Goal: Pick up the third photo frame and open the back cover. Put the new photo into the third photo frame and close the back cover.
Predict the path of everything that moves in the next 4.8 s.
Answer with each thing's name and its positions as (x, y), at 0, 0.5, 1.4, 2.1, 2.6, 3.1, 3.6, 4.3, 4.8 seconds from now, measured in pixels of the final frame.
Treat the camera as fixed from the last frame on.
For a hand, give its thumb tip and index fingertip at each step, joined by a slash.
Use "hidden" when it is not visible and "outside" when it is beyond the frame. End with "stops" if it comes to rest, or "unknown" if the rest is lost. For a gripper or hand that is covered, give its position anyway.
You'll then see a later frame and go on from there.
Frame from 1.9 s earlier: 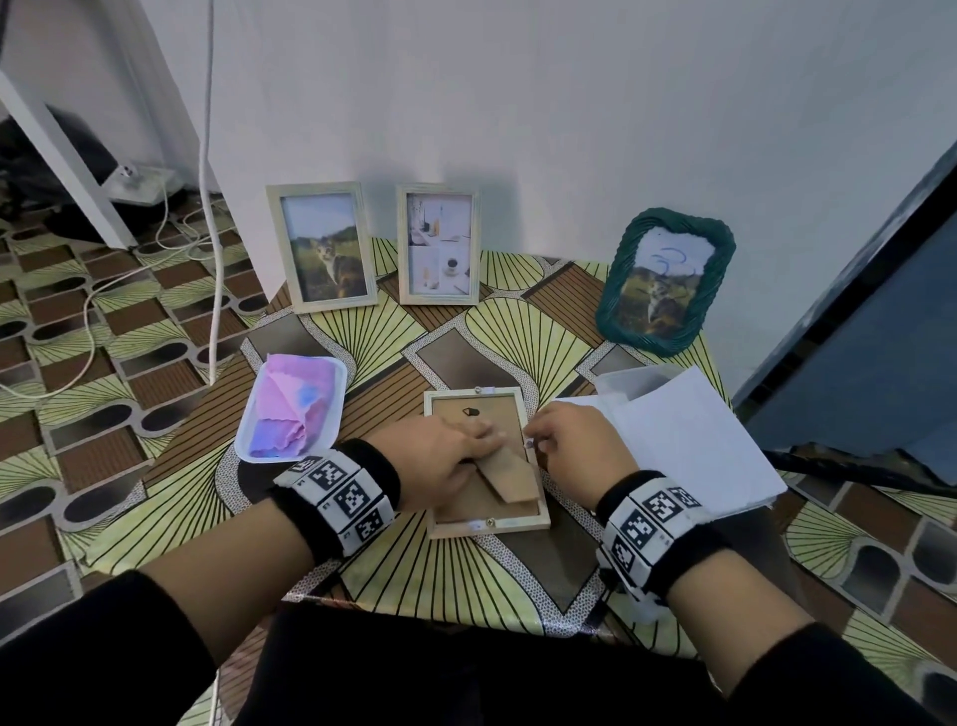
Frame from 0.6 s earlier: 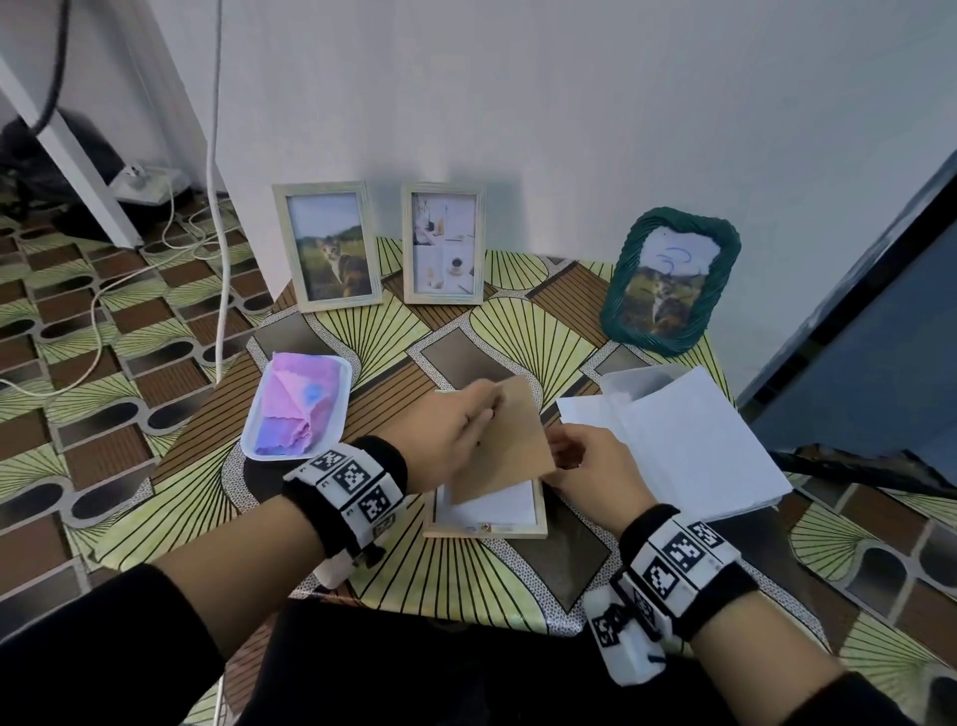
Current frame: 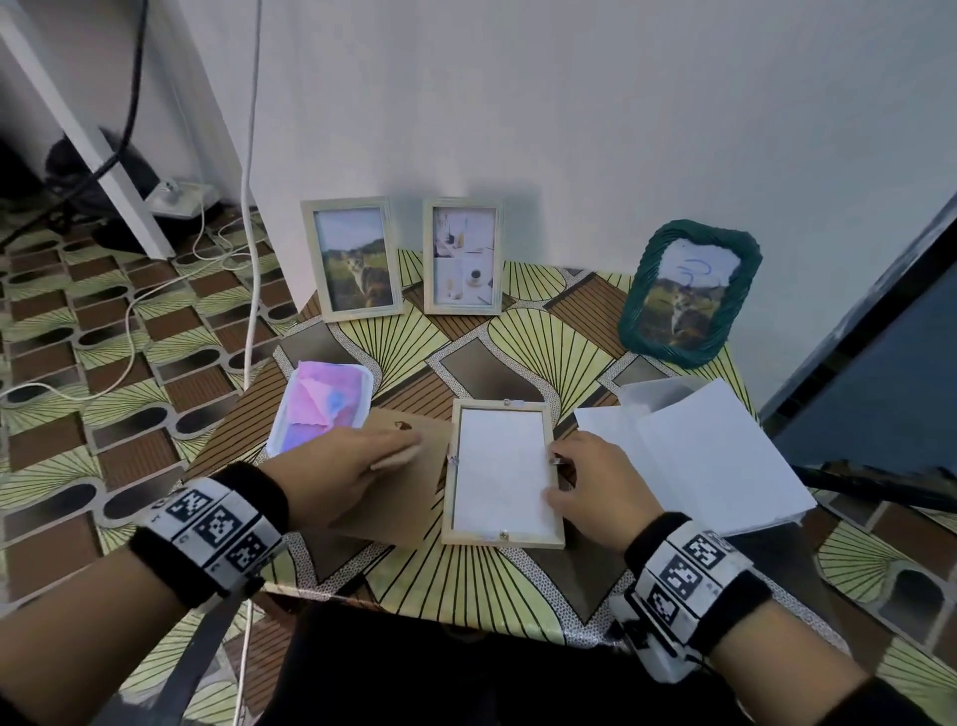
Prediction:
brown back cover with stand: (392, 477) (402, 468) (426, 495) stops
white-backed photo print: (501, 472) (501, 472) (525, 472) (517, 470) (515, 471) (513, 473) (510, 473) stops
left hand: (384, 457)/(422, 429) (391, 496)/(414, 423) (503, 497)/(473, 426) (500, 501)/(479, 424) (507, 502)/(481, 425) stops
right hand: (548, 484)/(551, 466) (552, 494)/(555, 485) (511, 484)/(530, 424) (509, 492)/(529, 424) (510, 491)/(526, 422) (509, 492)/(528, 424) (507, 496)/(524, 430) (504, 505)/(519, 427) (504, 505)/(519, 436)

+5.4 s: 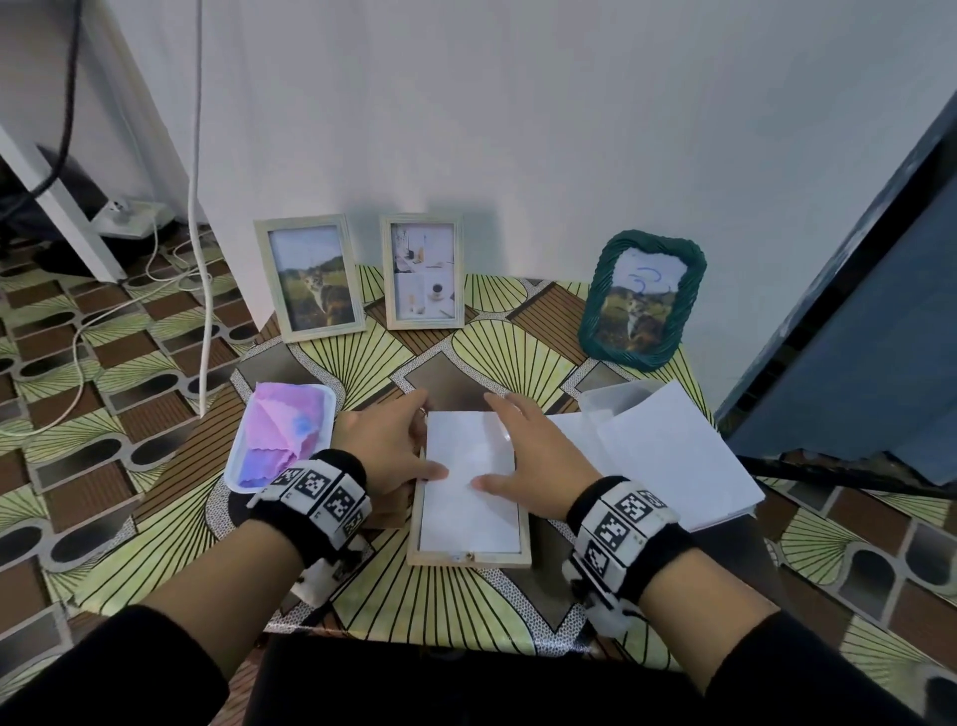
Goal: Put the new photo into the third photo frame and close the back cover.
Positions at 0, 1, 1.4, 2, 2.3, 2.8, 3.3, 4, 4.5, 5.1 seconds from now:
white-backed photo print: (470, 482) (573, 460) (608, 486) (623, 532) (623, 532) (623, 532) (623, 532) (623, 532) hidden hidden
white-backed photo print of a pale interior: hidden hidden hidden hidden (682, 442) (708, 428) (731, 410) (530, 421) (471, 440) (470, 456)
left hand: (449, 474)/(437, 421) (535, 424)/(525, 397) (575, 440)/(558, 416) (626, 473)/(575, 387) (630, 489)/(580, 401) (629, 490)/(581, 404) (623, 484)/(576, 402) (490, 427)/(483, 370) (427, 434)/(443, 437) (423, 461)/(434, 470)
right hand: (471, 480)/(487, 393) (660, 466)/(654, 454) (630, 486)/(634, 476) (727, 448)/(725, 429) (715, 467)/(737, 484) (757, 436)/(748, 437) (803, 405)/(789, 421) (582, 413)/(577, 408) (518, 413)/(511, 461) (507, 458)/(512, 479)

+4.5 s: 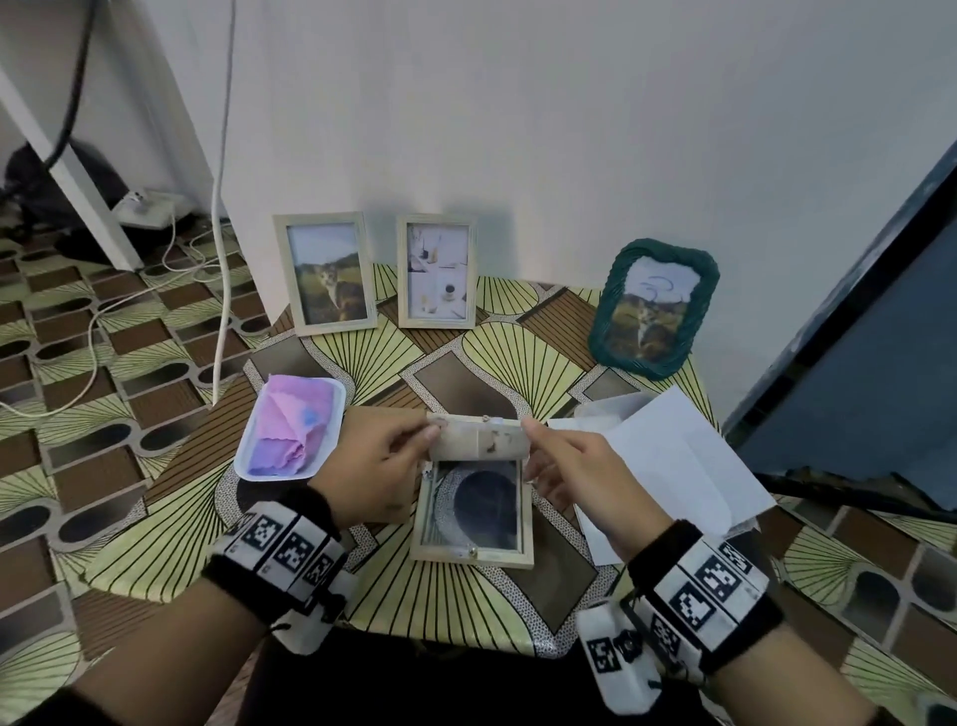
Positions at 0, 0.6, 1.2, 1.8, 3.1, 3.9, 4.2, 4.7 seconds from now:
light wooden photo frame: (474, 501) (474, 501) (474, 501) (472, 483) (474, 491) (498, 496) stops
brown back cover with stand: (419, 452) (419, 452) (419, 452) (419, 452) (363, 505) (450, 485) (467, 484) (471, 502)
white-backed photo print of a pale interior: (478, 439) (477, 455) (477, 474) (470, 465) (472, 487) (511, 491) stops
left hand: (436, 431)/(451, 435) (430, 458)/(440, 467) (435, 515)/(462, 469) (437, 472)/(428, 461) (393, 548)/(397, 490) (468, 521)/(483, 500) (494, 526)/(488, 524) (481, 525)/(491, 474)
right hand: (527, 414)/(517, 461) (514, 459)/(518, 479) (522, 518)/(492, 511) (456, 515)/(449, 473) (491, 506)/(498, 450) (535, 491)/(515, 462) (541, 482)/(511, 470) (540, 479)/(516, 486)

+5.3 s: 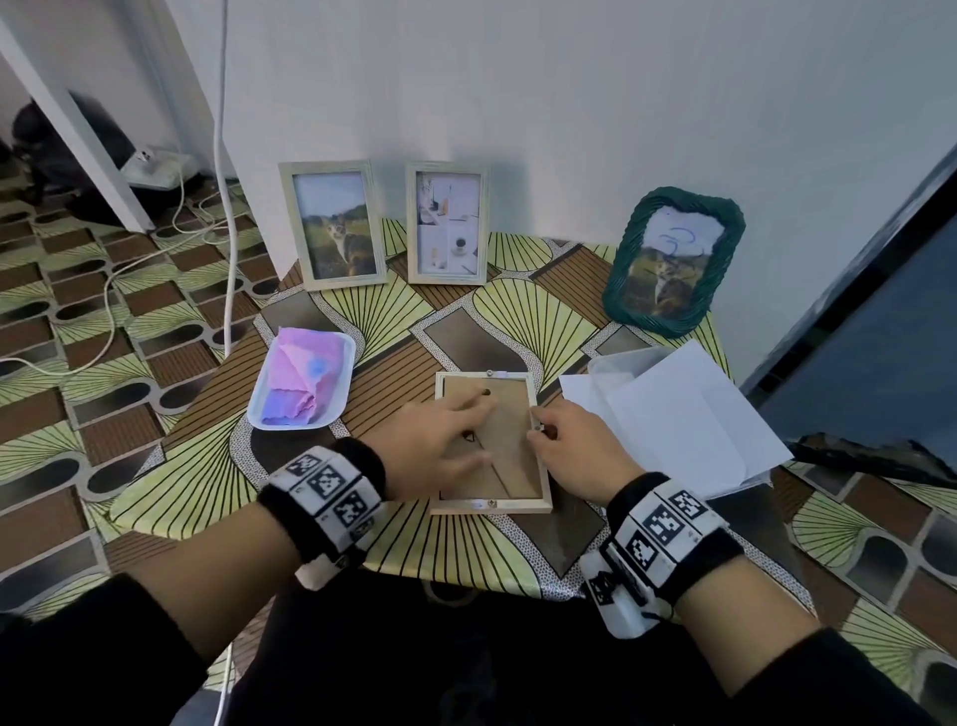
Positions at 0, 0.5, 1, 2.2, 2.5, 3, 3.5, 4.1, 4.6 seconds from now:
brown back cover with stand: (489, 439) (486, 438) (484, 440) (501, 415) (496, 423) (488, 434) (486, 442) (492, 449) (473, 447)
left hand: (490, 456)/(495, 397) (445, 437)/(441, 419) (441, 451)/(421, 445) (434, 432)/(429, 428) (435, 431)/(433, 421) (436, 437)/(438, 427) (438, 440)/(438, 429) (437, 442)/(438, 428) (415, 441)/(411, 428)
right hand: (532, 430)/(536, 443) (478, 447)/(495, 416) (477, 451)/(495, 415) (491, 417)/(508, 398) (483, 432)/(504, 424) (475, 434)/(496, 423) (474, 435)/(497, 436) (486, 419)/(498, 431) (519, 447)/(525, 430)

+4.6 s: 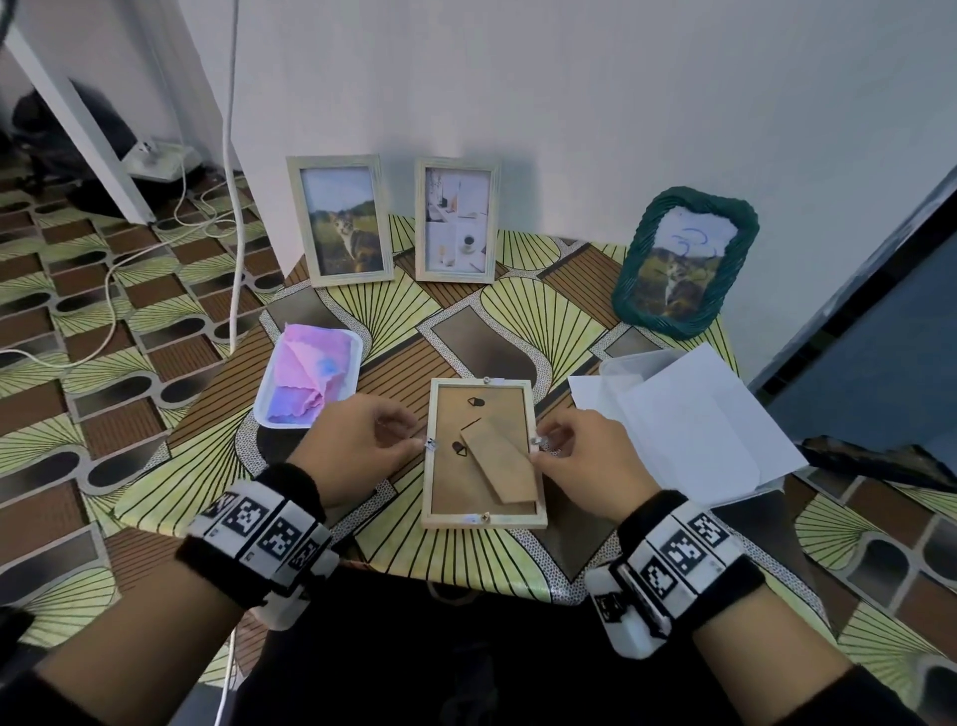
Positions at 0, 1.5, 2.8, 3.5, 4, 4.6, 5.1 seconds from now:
light wooden photo frame: (483, 454) (483, 450) (482, 450) (463, 451) stops
brown back cover with stand: (483, 451) (483, 451) (483, 451) (463, 450) stops
left hand: (424, 442)/(420, 428) (453, 478)/(450, 406) (456, 479)/(444, 416) (430, 468)/(420, 411) (435, 435)/(450, 389) (420, 472)/(401, 423) (417, 470)/(394, 419)
right hand: (529, 449)/(535, 431) (540, 436)/(544, 428) (521, 424)/(518, 435) (526, 416)/(525, 418) (535, 461)/(555, 484) (540, 459)/(535, 448) (535, 467)/(536, 448)

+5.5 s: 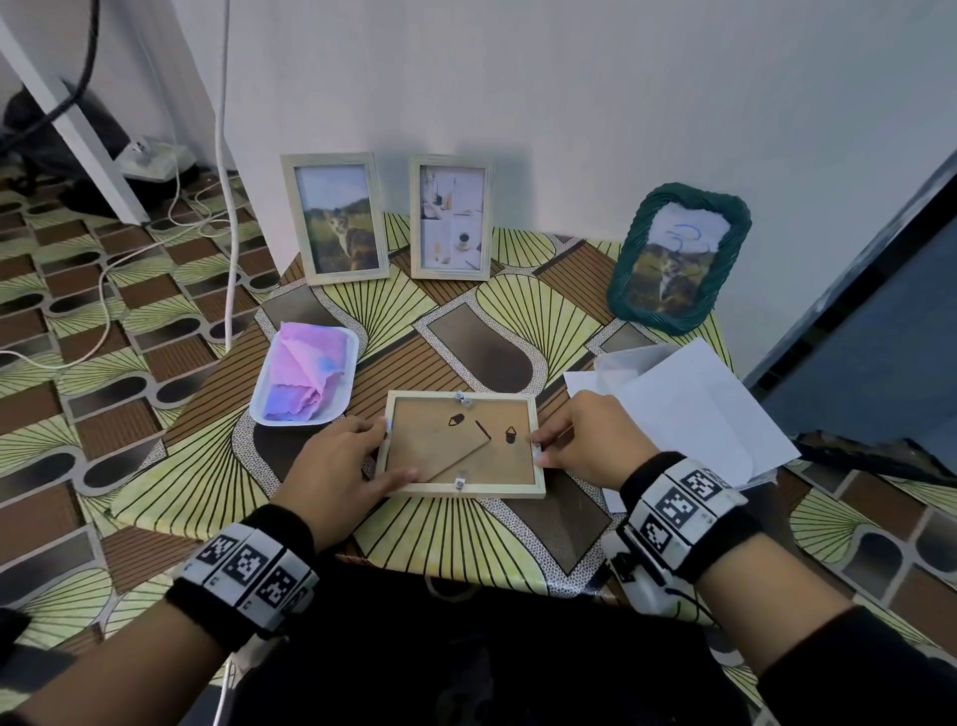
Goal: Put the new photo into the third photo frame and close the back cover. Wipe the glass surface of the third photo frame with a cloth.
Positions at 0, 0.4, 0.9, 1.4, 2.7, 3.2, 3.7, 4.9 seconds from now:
light wooden photo frame: (461, 443) (460, 444) (460, 445) (460, 444) (473, 413) (473, 434) stops
pink and purple cloth: (304, 371) (304, 371) (304, 371) (304, 371) (304, 371) (304, 371) (304, 371) (301, 352)
left hand: (418, 467)/(386, 419) (416, 468)/(386, 421) (416, 471)/(404, 424) (436, 466)/(413, 439) (448, 386)/(465, 383) (416, 448)/(411, 447) (360, 372)/(369, 355) (309, 383)/(297, 388)
right hand: (534, 458)/(529, 439) (533, 461)/(530, 441) (514, 448)/(538, 445) (514, 460)/(534, 434) (569, 354)/(530, 365) (513, 356)/(496, 385) (493, 414)/(500, 379) (506, 422)/(510, 388)

